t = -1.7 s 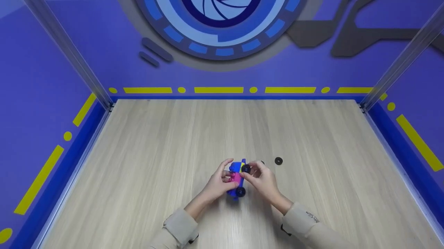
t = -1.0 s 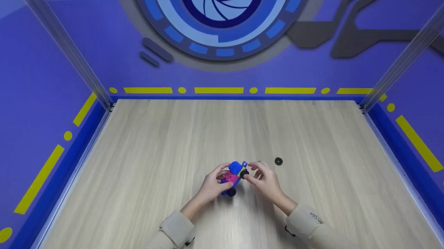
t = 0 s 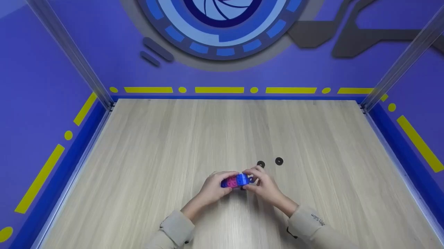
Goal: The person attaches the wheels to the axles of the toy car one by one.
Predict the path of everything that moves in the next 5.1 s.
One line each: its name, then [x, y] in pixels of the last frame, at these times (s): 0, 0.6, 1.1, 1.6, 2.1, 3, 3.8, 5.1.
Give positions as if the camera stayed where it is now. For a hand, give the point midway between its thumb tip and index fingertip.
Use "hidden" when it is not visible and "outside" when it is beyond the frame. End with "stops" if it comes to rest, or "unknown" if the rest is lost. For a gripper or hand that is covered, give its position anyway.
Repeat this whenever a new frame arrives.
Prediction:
blue and pink toy car: [234, 181] [235, 181] [235, 181] [235, 181] [236, 180] [235, 178] [233, 177] [225, 176]
left hand: [238, 183] [234, 177] [229, 175] [229, 176] [231, 178] [229, 174] [231, 169] [224, 168]

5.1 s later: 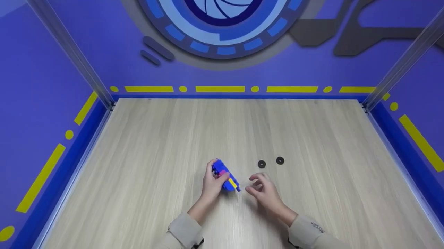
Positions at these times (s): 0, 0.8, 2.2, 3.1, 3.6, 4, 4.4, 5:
black toy wheel: [262, 164] [262, 164] [262, 163] [257, 166] [252, 169] [249, 172] [245, 177] [241, 181]
right hand: [249, 186] [263, 168] [262, 166] [259, 168] [252, 172] [249, 175] [245, 179] [242, 183]

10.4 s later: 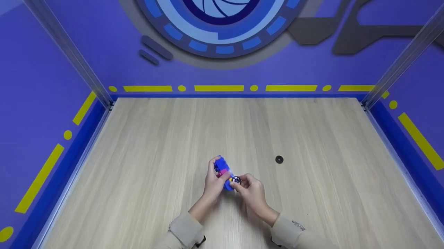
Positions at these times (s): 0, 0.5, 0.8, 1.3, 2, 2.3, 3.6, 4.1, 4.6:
right hand: [236, 183] [236, 185] [241, 185] [257, 177] [270, 169] [275, 165] [281, 161] stops

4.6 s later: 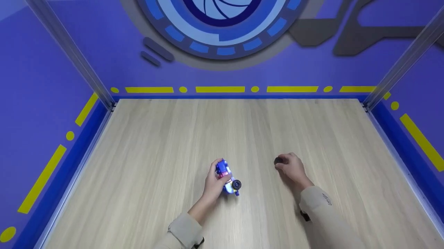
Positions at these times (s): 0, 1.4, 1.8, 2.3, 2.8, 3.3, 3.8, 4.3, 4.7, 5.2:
blue and pink toy car: [227, 177] [230, 179] [232, 180] [235, 182] [237, 184] [238, 186] stops
black toy wheel: [237, 185] [240, 188] [241, 189] [244, 191] [246, 194] [247, 196] [247, 197] stops
black toy wheel: [278, 161] [255, 168] [251, 169] [247, 169] [244, 170] [242, 173] stops
left hand: [228, 169] [232, 171] [235, 171] [238, 172] [241, 175] [243, 176] stops
right hand: [280, 162] [256, 170] [251, 173] [248, 173] [245, 174] [243, 176] [244, 177] stops

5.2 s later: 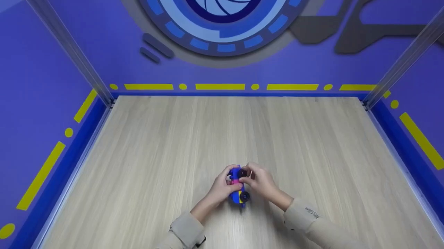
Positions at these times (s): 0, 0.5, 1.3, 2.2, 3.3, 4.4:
blue and pink toy car: [237, 185] [236, 185] [236, 185] [236, 185] [237, 185] [235, 176]
black toy wheel: [245, 196] [243, 196] [243, 197] [243, 196] [244, 196] [232, 192]

